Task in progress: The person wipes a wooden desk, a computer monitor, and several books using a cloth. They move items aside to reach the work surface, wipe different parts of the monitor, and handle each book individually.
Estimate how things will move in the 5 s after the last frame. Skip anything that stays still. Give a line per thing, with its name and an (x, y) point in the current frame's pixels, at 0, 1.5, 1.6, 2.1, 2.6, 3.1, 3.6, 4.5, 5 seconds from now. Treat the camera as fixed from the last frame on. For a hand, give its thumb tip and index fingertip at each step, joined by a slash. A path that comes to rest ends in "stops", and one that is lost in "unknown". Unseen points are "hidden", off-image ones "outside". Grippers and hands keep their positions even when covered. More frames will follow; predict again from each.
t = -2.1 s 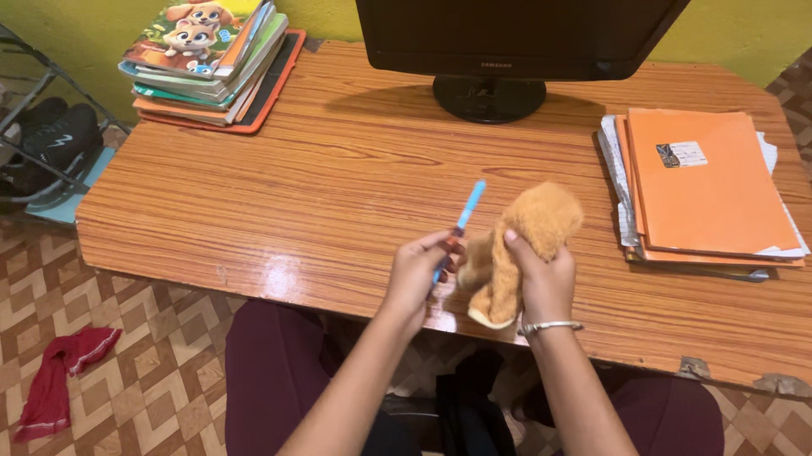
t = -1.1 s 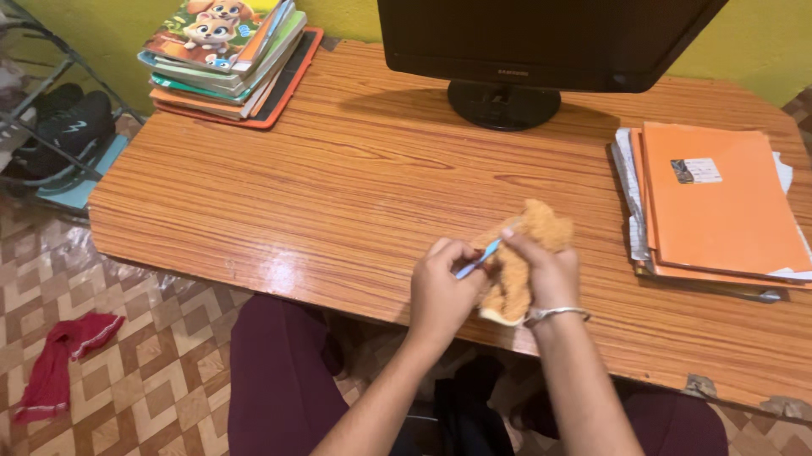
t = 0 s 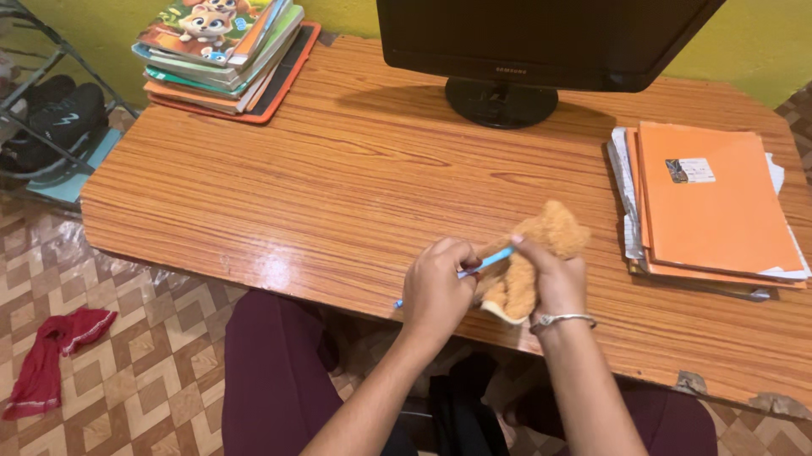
blue pen: (461, 275) (576, 205) (576, 203) (588, 180) (609, 180) (594, 177) (583, 186) hidden hidden
orange cloth: (529, 257) (584, 267) (592, 263) (603, 261) (603, 262) (597, 263) (601, 261) (595, 265) (552, 223)
left hand: (474, 273)/(472, 265) (581, 193)/(570, 204) (581, 191)/(571, 200) (588, 186)/(575, 183) (597, 197)/(583, 181) (597, 208)/(577, 194) (578, 212)/(575, 208) (594, 215)/(586, 205) (514, 172)/(528, 201)
right hand: (513, 239)/(527, 227) (580, 252)/(590, 241) (588, 245)/(597, 234) (597, 244)/(602, 234) (598, 245)/(603, 234) (591, 247)/(597, 236) (597, 246)/(605, 234) (591, 250)/(600, 239) (590, 197)/(576, 189)

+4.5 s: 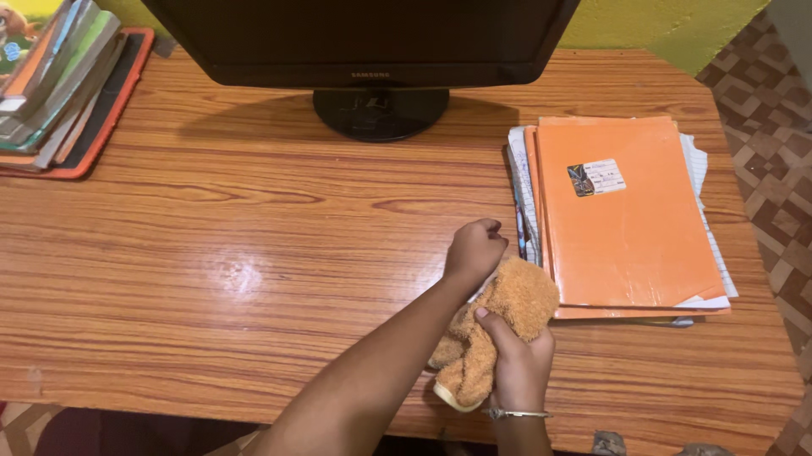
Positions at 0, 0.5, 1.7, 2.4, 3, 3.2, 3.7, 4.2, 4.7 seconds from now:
orange cloth: (492, 327) (430, 288) (227, 226) (262, 234) (398, 276) (446, 297) (365, 299) (359, 265) (408, 227)
notebook with cartoon animal cover: (15, 35) (15, 35) outside outside (276, 287) (312, 299) (318, 285) (316, 280) (308, 275)
left hand: (503, 242)/(497, 228) (382, 223)/(412, 250) (87, 142)/(42, 104) (91, 149)/(91, 148) (363, 360)/(363, 339) (344, 339)/(332, 296) (300, 327)/(297, 288) stops
right hand: (484, 312)/(499, 289) (455, 270)/(452, 245) (210, 227)/(240, 199) (247, 234)/(276, 203) (390, 278)/(412, 241) (427, 294)/(446, 276) (330, 326)/(338, 260) (325, 281)/(334, 248) (375, 217)/(399, 190)

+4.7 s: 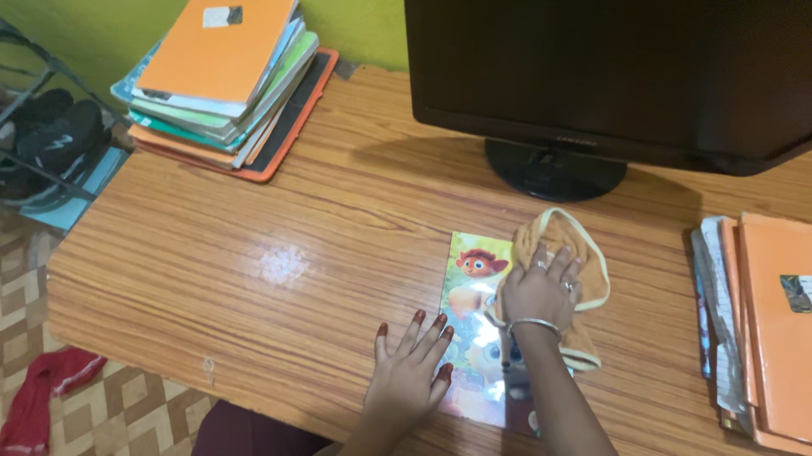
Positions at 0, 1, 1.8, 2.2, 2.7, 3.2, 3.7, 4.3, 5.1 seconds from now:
orange cloth: (553, 284) (509, 269) (500, 324) (560, 306) (534, 317) (496, 306) (507, 337) (499, 396) (488, 322)
left hand: (447, 369)/(447, 331) (449, 366)/(449, 327) (452, 367)/(446, 334) (455, 366)/(450, 328) (453, 362)/(451, 327) (455, 362)/(450, 327) (438, 367)/(444, 329) (425, 363)/(441, 321) (457, 371)/(446, 337)
right hand: (521, 266)/(546, 243) (476, 271)/(491, 244) (476, 345)/(476, 305) (524, 307)/(545, 281) (503, 336)/(517, 303) (463, 316)/(457, 282) (476, 344)/(468, 300) (473, 435)/(460, 397) (459, 328)/(448, 292)

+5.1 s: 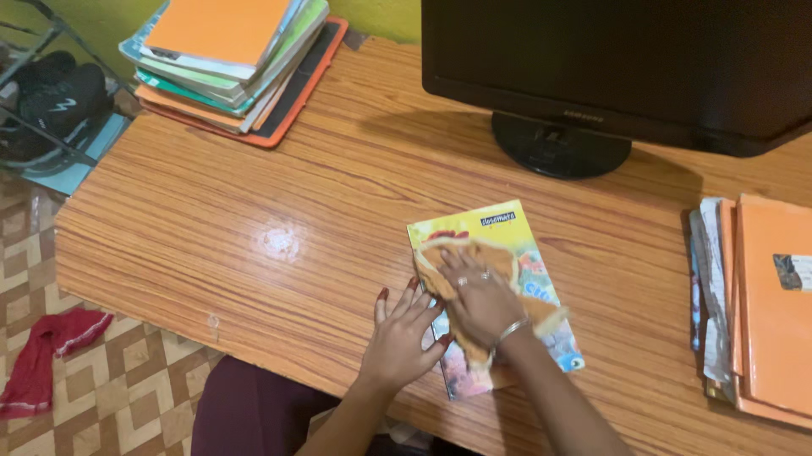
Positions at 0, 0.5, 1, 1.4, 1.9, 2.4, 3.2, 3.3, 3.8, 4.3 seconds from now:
orange cloth: (480, 294) (530, 256) (495, 344) (553, 369) (560, 366) (562, 365) (509, 371) (492, 377) (629, 365) (638, 367)
notebook with cartoon animal cover: (492, 298) (490, 297) (493, 292) (484, 293) (483, 295) (486, 292) (548, 314) (547, 318) (536, 304) (533, 315)
left hand: (447, 338)/(438, 306) (452, 336)/(440, 304) (439, 332)/(433, 306) (454, 332)/(443, 300) (452, 336)/(442, 304) (444, 325)/(425, 294) (473, 281)/(509, 294) (470, 284)/(503, 289) (444, 305)/(442, 277) (430, 292)/(429, 279)
right hand: (451, 299)/(442, 264) (499, 237)/(517, 214) (477, 353)/(471, 315) (511, 348)/(543, 314) (519, 361)/(537, 320) (540, 356)/(556, 322) (529, 376)/(524, 348) (495, 376)/(508, 361) (622, 335)/(649, 327) (644, 350)/(633, 338)

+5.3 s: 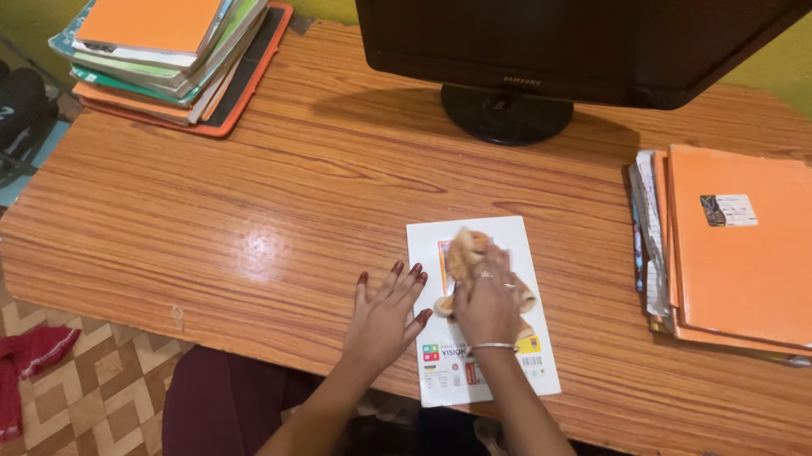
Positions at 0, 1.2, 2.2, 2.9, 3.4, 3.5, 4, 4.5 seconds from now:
orange cloth: (482, 281) (516, 232) (499, 270) (512, 238) (470, 349) (473, 336) (510, 241) (443, 332)
notebook with cartoon animal cover: (480, 308) (481, 303) (479, 313) (482, 294) (469, 284) stops
left hand: (429, 312)/(424, 275) (429, 312)/(420, 275) (429, 310)/(424, 274) (428, 298)/(418, 263) (419, 292)/(410, 257) (419, 292)/(411, 257) (420, 293)/(409, 259) (412, 295)/(409, 256)
right hand: (461, 284)/(470, 264) (501, 243)/(500, 227) (488, 276)/(486, 250) (494, 250)/(495, 217) (470, 378)/(447, 343) (476, 352)/(457, 323) (505, 254)/(498, 222) (427, 351)/(433, 314)

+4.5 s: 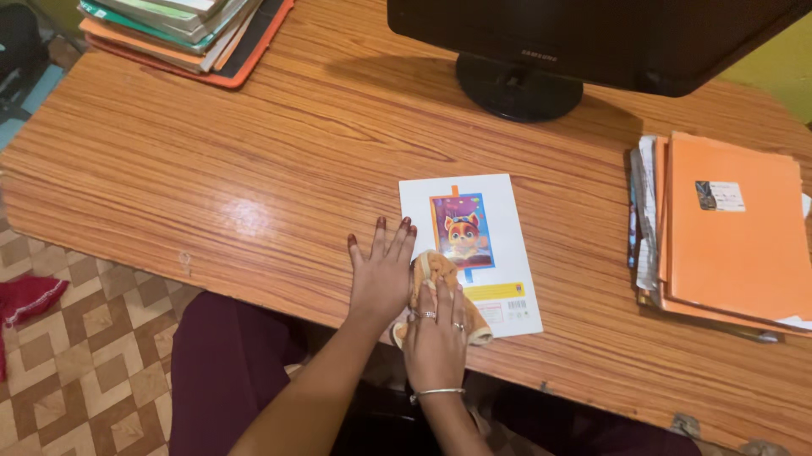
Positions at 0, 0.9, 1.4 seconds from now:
orange cloth: (439, 301) (453, 312) (470, 285)
left hand: (410, 264)/(410, 227) (422, 343)/(408, 276) (370, 263)/(384, 226)
right hand: (422, 318)/(430, 284) (449, 329)/(437, 303) (452, 284)/(463, 249)

